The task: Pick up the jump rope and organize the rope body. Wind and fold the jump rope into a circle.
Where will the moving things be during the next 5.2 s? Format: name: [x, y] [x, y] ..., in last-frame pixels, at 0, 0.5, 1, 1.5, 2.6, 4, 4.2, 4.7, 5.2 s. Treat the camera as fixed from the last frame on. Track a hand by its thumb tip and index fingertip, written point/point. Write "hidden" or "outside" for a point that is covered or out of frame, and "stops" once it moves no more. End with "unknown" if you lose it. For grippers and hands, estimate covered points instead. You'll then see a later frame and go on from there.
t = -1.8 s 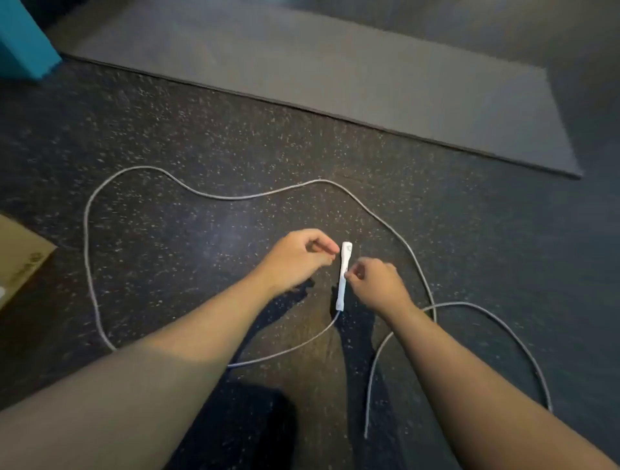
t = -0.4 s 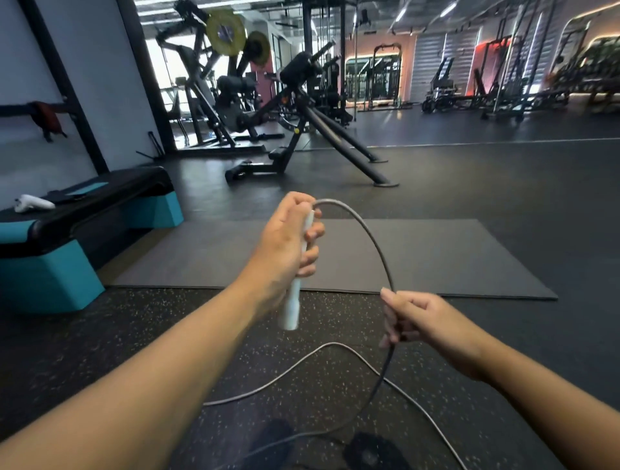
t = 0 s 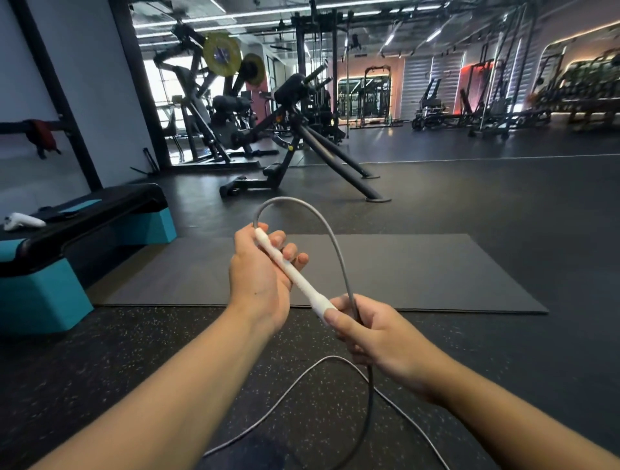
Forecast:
gray jump rope with white handle: [294, 275] [358, 278] [314, 285] [316, 240] [364, 243] [383, 258] [383, 274] [377, 259] [363, 228]
left hand: [264, 231]/[269, 229] [367, 265]/[363, 266] [328, 204]/[339, 237] [254, 201]/[285, 209] [380, 219]/[349, 254] [387, 196]/[386, 155] [440, 224]/[407, 229] [369, 220]/[356, 252] [356, 202]/[309, 227]
right hand: [325, 314]/[323, 321] [355, 289]/[365, 296] [391, 266]/[411, 290] [359, 264]/[349, 277] [402, 252]/[417, 270] [379, 245]/[382, 252] [375, 253]/[374, 261] [377, 259]/[391, 272] [437, 225]/[463, 250]

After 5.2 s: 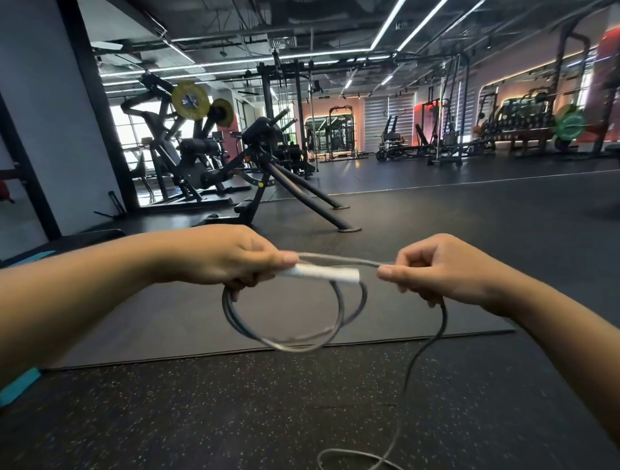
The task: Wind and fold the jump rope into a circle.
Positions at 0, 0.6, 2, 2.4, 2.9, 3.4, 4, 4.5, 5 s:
gray jump rope with white handle: [310, 276] [317, 232] [330, 268] [346, 310] [349, 309] [347, 319] [299, 261] [317, 256] [313, 251]
left hand: [300, 253]/[258, 279] [294, 220]/[311, 258] [302, 267]/[286, 276] [395, 238]/[379, 242] [356, 222]/[346, 245] [369, 268]/[342, 271] [290, 251]/[265, 264] [300, 261]/[295, 252] [275, 266]/[288, 271]
right hand: [380, 268]/[408, 289] [333, 249]/[318, 256] [342, 237]/[348, 269] [343, 270]/[345, 274] [330, 276]/[345, 287] [330, 296]/[341, 298] [341, 291]/[334, 272] [338, 264]/[330, 288] [350, 247]/[343, 271]

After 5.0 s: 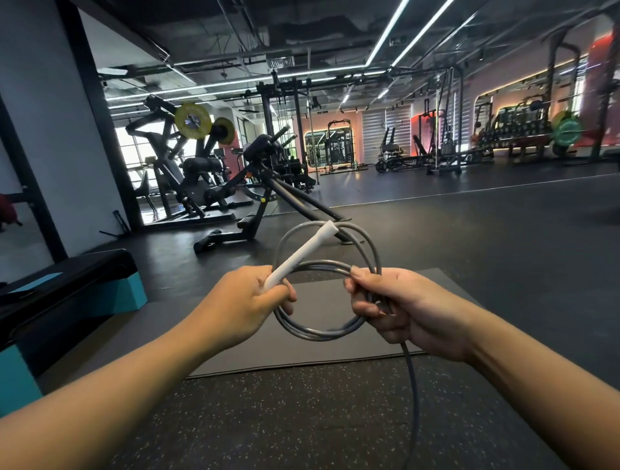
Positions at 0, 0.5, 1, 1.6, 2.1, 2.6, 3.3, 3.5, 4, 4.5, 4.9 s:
gray jump rope with white handle: [320, 271] [316, 279] [326, 281] [314, 318] [305, 249] [298, 232] [322, 243] [323, 252] [335, 317] [329, 320] [264, 280]
left hand: [283, 287]/[295, 292] [284, 295]/[296, 293] [326, 282]/[319, 225] [363, 276]/[320, 297] [283, 184]/[276, 226] [244, 164]/[261, 202] [248, 210]/[272, 239] [266, 224]/[286, 250] [350, 269]/[430, 218] [320, 285]/[318, 292] [262, 265]/[242, 271]
right hand: [356, 267]/[349, 291] [366, 267]/[347, 298] [350, 265]/[360, 290] [355, 279]/[345, 293] [376, 287]/[360, 291] [347, 334]/[340, 259] [341, 246]/[320, 250] [343, 249]/[333, 271] [333, 282]/[343, 296] [331, 289]/[353, 295] [402, 265]/[445, 285]

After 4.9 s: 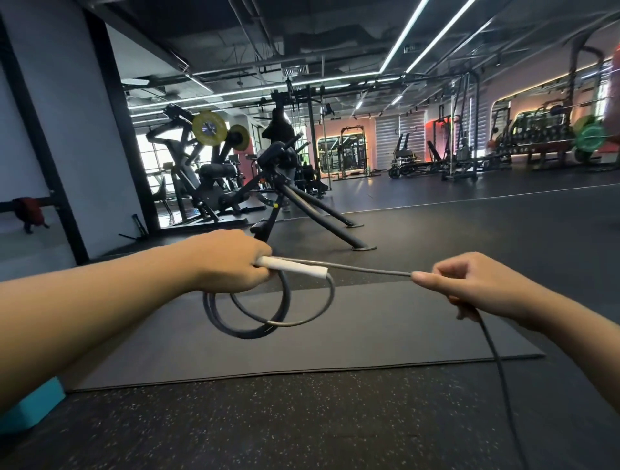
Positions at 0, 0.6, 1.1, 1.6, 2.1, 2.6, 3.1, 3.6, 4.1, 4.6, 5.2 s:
gray jump rope with white handle: [276, 286] [323, 235] [355, 234] [347, 236] [373, 292] [370, 317] [370, 337] [358, 349] [295, 313] [336, 254] [339, 253]
left hand: [274, 272]/[254, 277] [295, 207]/[306, 241] [329, 233]/[375, 247] [338, 238]/[372, 249] [373, 240]/[380, 177] [400, 253]/[373, 277] [374, 297]/[367, 297] [375, 306]/[342, 328] [297, 295]/[279, 305] [317, 246]/[327, 256] [324, 259]/[352, 261]
right hand: [413, 275]/[457, 296] [348, 306]/[339, 288] [347, 264]/[347, 258] [361, 250]/[361, 261] [361, 265]/[377, 280] [350, 295]/[359, 288] [344, 332]/[357, 300] [364, 336]/[376, 308] [409, 282]/[462, 296] [375, 284]/[343, 288] [347, 272]/[346, 273]

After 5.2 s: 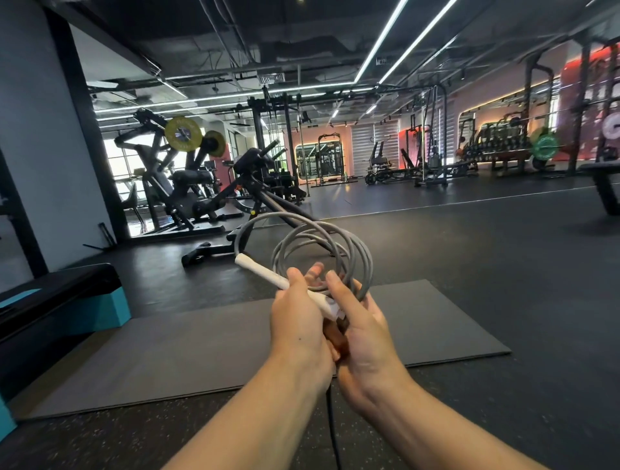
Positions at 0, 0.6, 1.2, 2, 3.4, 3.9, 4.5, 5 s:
gray jump rope with white handle: [310, 262] [322, 268] [334, 315] [336, 357] [305, 259] [308, 296] [300, 325] [292, 230]
left hand: [295, 268]/[324, 270] [324, 285]/[344, 286] [345, 307]/[338, 249] [365, 336]/[368, 313] [262, 252]/[273, 262] [336, 292]/[340, 253] [337, 286]/[309, 304] [243, 179]/[258, 216]
right hand: [317, 282]/[317, 282] [336, 275]/[340, 283] [339, 292]/[351, 291] [323, 285]/[343, 262] [333, 232]/[343, 268] [326, 256]/[321, 285] [355, 277]/[361, 302] [345, 308]/[342, 324]

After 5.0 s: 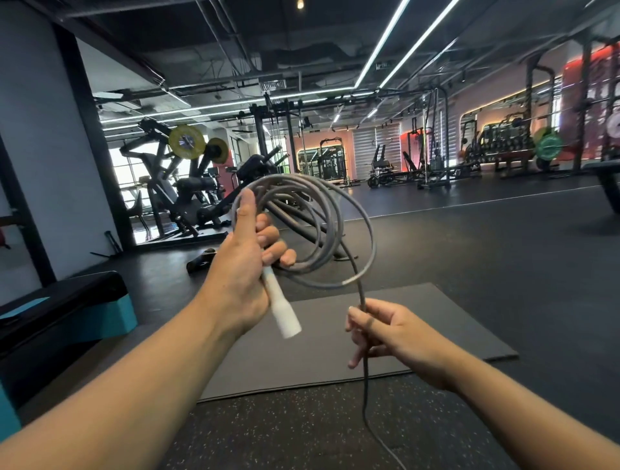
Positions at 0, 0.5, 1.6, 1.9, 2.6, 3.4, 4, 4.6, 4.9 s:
gray jump rope with white handle: [295, 237] [317, 225] [328, 328] [318, 342] [303, 258] [299, 236] [302, 235] [309, 239] [304, 248]
left hand: [247, 189]/[262, 225] [274, 216]/[301, 241] [318, 309]/[329, 281] [313, 317]/[307, 320] [280, 233]/[288, 255] [280, 233]/[296, 245] [298, 251]/[314, 263] [303, 243]/[332, 259] [303, 266]/[282, 281]
right hand: [348, 314]/[346, 329] [324, 269]/[322, 253] [316, 312]/[320, 309] [321, 322]/[339, 314] [341, 238]/[322, 261] [322, 267]/[310, 256] [314, 247]/[313, 273] [303, 263]/[302, 274] [322, 262]/[331, 289]

